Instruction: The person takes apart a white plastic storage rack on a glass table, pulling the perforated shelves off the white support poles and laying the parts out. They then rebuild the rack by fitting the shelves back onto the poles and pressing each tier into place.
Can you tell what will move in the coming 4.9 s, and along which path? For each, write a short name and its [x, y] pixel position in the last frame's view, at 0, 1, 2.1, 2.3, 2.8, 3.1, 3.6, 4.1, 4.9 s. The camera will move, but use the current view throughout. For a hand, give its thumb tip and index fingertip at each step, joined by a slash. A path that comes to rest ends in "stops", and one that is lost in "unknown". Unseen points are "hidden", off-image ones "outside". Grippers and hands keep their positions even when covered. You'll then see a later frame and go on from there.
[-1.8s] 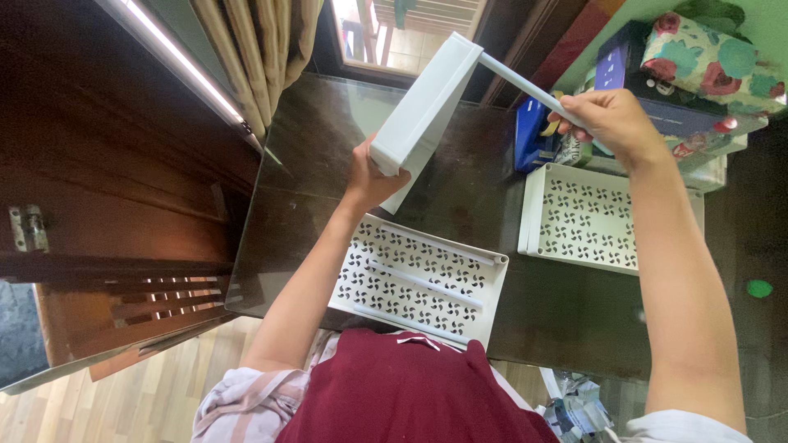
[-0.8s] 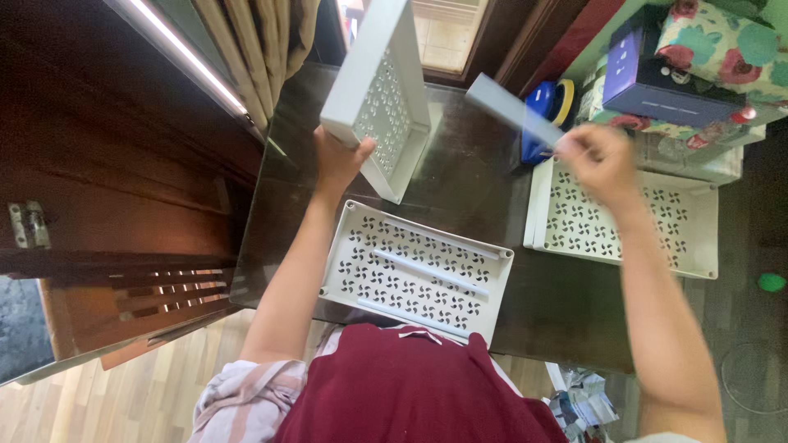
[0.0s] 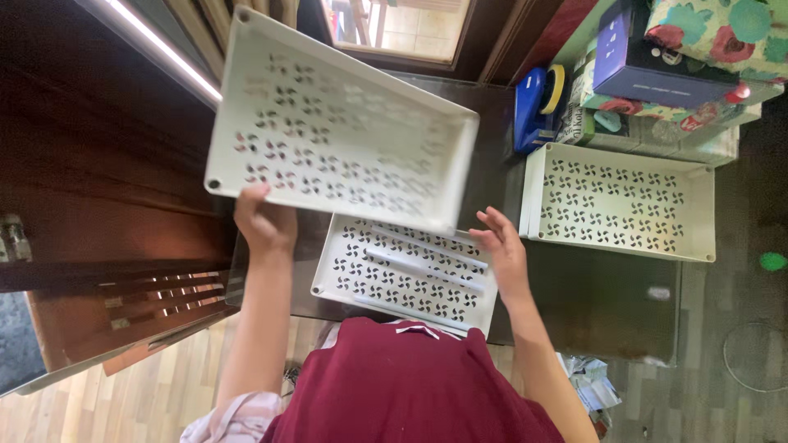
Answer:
white perforated shelf tray: [342, 129] [416, 266] [415, 253] [417, 232] [417, 212] [417, 206] [426, 184] [431, 175] [430, 159]
white perforated shelf tray: [406, 273] hidden hidden hidden hidden hidden [416, 243] [425, 240] [423, 218]
left hand: [262, 188]/[261, 150] [317, 266]/[317, 255] [328, 252]/[339, 240] [331, 236]/[349, 231] [317, 203]/[346, 201] [319, 195]/[342, 194] [319, 161]/[350, 166] [327, 145]/[353, 162] [332, 149]/[356, 154]
right hand: [488, 233]/[489, 214] [498, 297]/[503, 280] [517, 261]/[486, 255] [518, 234]/[489, 229] [516, 216]/[488, 215] [515, 215]/[489, 209] [537, 187]/[512, 186] [543, 164]/[515, 174] [532, 160]/[503, 161]

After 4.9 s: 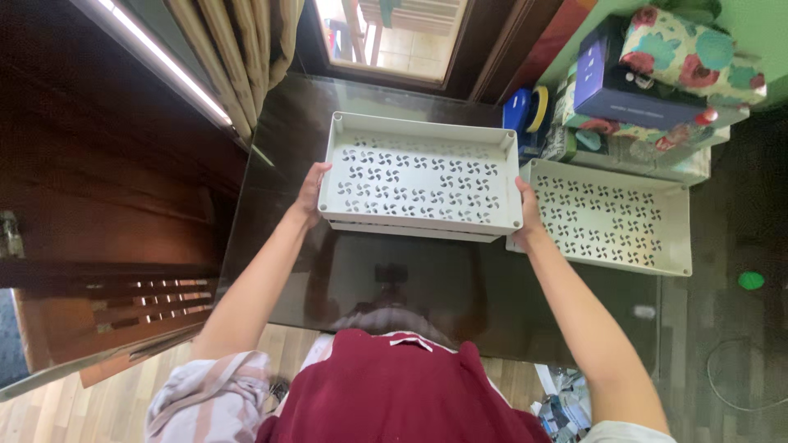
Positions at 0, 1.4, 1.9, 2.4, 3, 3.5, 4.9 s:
white perforated shelf tray: [422, 175] [424, 226] [407, 289] stops
white perforated shelf tray: [415, 231] [418, 170] stops
white support pole: hidden [437, 155] [437, 155] [437, 155] [437, 155] [441, 154] [558, 261]
left hand: [327, 164]/[350, 169] [312, 207]/[316, 197] [326, 274]/[323, 263] [329, 271]/[325, 262] [329, 270]/[324, 260] [330, 272]/[325, 264] [332, 279]/[323, 265]
right hand: [519, 177]/[492, 178] [533, 251]/[541, 226] [489, 302]/[497, 286] [485, 296]/[492, 281] [493, 278]/[497, 268] [474, 182]/[474, 164] [590, 268]/[603, 258]

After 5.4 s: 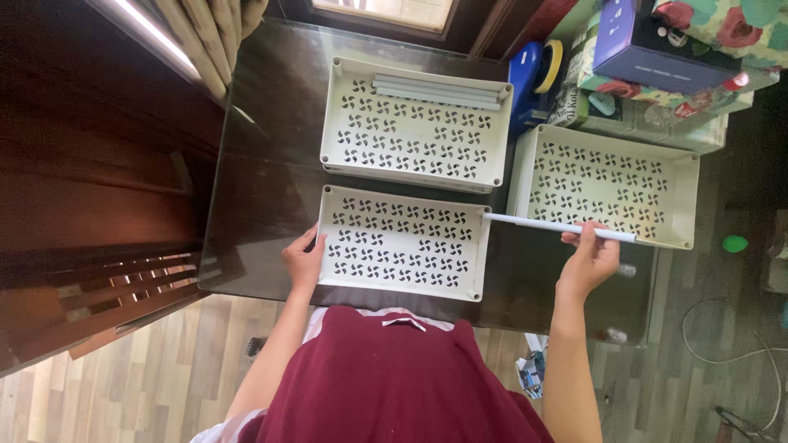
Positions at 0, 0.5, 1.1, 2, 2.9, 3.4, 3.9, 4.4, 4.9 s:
white support pole: [560, 226] [541, 213] [526, 205] [521, 205] [530, 205] stops
white support pole: [437, 98] [437, 98] [437, 98] [437, 98] [437, 98] [436, 99] [431, 120] [491, 134] [520, 192]
left hand: [324, 236]/[317, 222] [323, 235]/[317, 220] [322, 233]/[315, 219] [322, 236]/[315, 223] [322, 231]/[317, 225] [324, 228]/[319, 222] [324, 227]/[319, 219] [331, 238]/[327, 223] [341, 246]/[333, 224]
right hand: [591, 225]/[591, 223] [553, 212]/[557, 211] [528, 193]/[545, 210] [518, 205]/[526, 201] [452, 148]/[450, 140] [451, 132]/[459, 98] [477, 128]/[475, 121] [495, 116]/[508, 116] [511, 193]/[515, 193]

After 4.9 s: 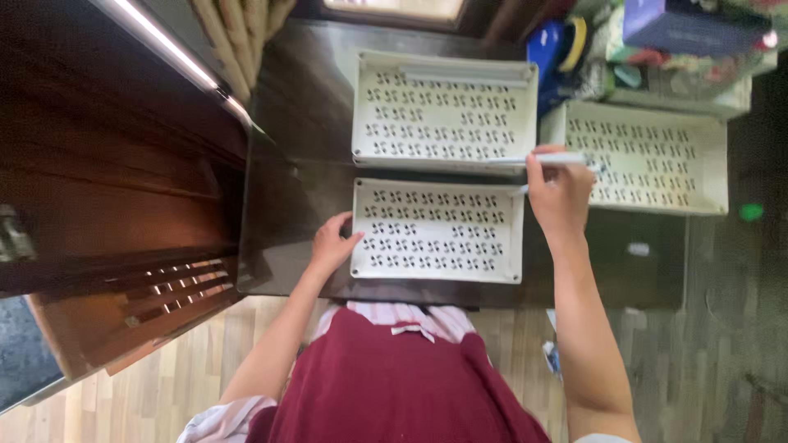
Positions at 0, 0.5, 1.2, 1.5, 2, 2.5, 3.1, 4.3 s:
white support pole: [542, 159] [610, 302] [577, 307] [565, 298] stops
white support pole: [465, 79] [465, 79] [465, 79] [465, 79] [465, 79] [465, 79] [458, 77] [444, 84]
right hand: [533, 160]/[536, 160] [599, 296]/[601, 294] [548, 296]/[554, 290] [536, 285]/[544, 287] [533, 287]/[539, 282] [473, 275]/[472, 272] [484, 92]/[489, 68] [432, 84]/[437, 76]

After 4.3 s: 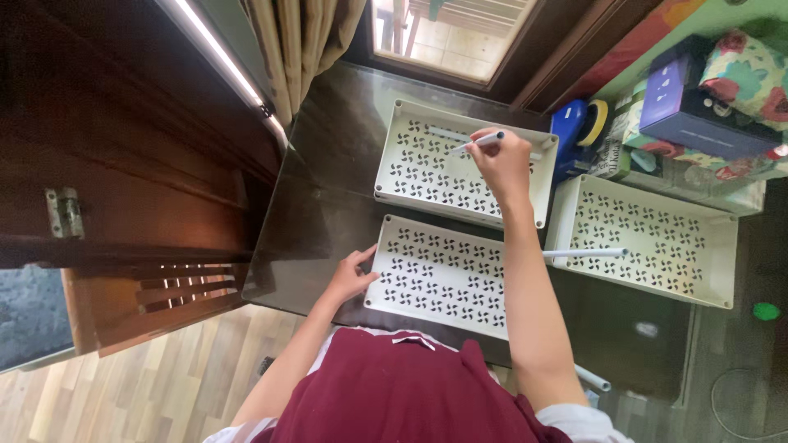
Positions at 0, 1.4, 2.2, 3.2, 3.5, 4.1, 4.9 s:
white support pole: [478, 143] [391, 203] stops
white support pole: [480, 143] [480, 143] [481, 142] [498, 168] [458, 265] [409, 288] [364, 317]
left hand: [376, 275]/[376, 244] [379, 277]/[379, 249] [380, 276]/[380, 249] [372, 288]/[373, 264] [365, 293]/[366, 274] [362, 295]/[364, 278] [362, 296]/[365, 285]
right hand: [467, 141]/[473, 134] [382, 195]/[393, 201] [517, 179]/[527, 147] [483, 168]/[484, 158] [452, 261]/[450, 258] [393, 295]/[398, 285] [368, 312]/[373, 310]

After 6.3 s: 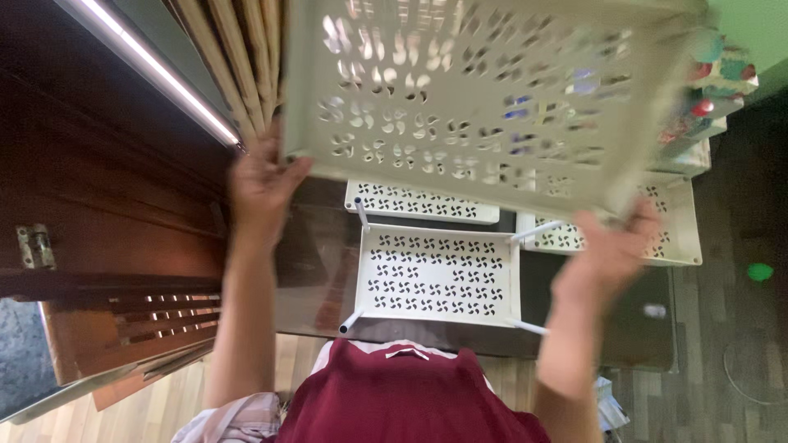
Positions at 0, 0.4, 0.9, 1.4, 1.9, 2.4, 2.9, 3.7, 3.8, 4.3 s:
white perforated shelf tray: [437, 274] [437, 274] [437, 274] [437, 274] [437, 274] [437, 277] [389, 271] [329, 257] [331, 257] [335, 254]
white perforated shelf tray: [480, 92] [482, 226] [479, 263] [467, 261] [561, 266] [708, 353] [727, 362] [553, 282] [553, 277] [539, 268]
white support pole: [542, 229] [542, 229] [542, 229] [542, 229] [542, 229] [542, 229] [517, 244] [417, 188] [425, 186] [440, 182]
white support pole: [536, 329] [536, 329] [536, 329] [536, 329] [536, 329] [536, 329] [506, 353] [404, 353] [410, 349] [438, 336]
white support pole: [362, 213] [362, 213] [362, 213] [362, 213] [362, 213] [362, 213] [341, 184] [425, 243] [425, 245] [409, 238]
white support pole: [351, 321] [351, 321] [351, 321] [351, 321] [351, 321] [351, 321] [312, 324] [411, 329] [409, 329] [393, 321]
left hand: [305, 165]/[292, 133] [310, 313]/[301, 238] [344, 312]/[339, 254] [327, 327]/[316, 249] [476, 434]/[459, 331] [364, 280]/[336, 273] [305, 275]/[306, 245] [301, 287]/[288, 235] [312, 286]/[296, 234] [345, 286]/[318, 230]
right hand: [591, 213]/[631, 195] [671, 326]/[685, 304] [624, 341]/[630, 312] [633, 344]/[652, 317] [465, 377]/[504, 315] [671, 420]/[689, 381] [684, 385]/[689, 352] [623, 298]/[596, 265] [625, 294]/[599, 260] [602, 277]/[582, 240]

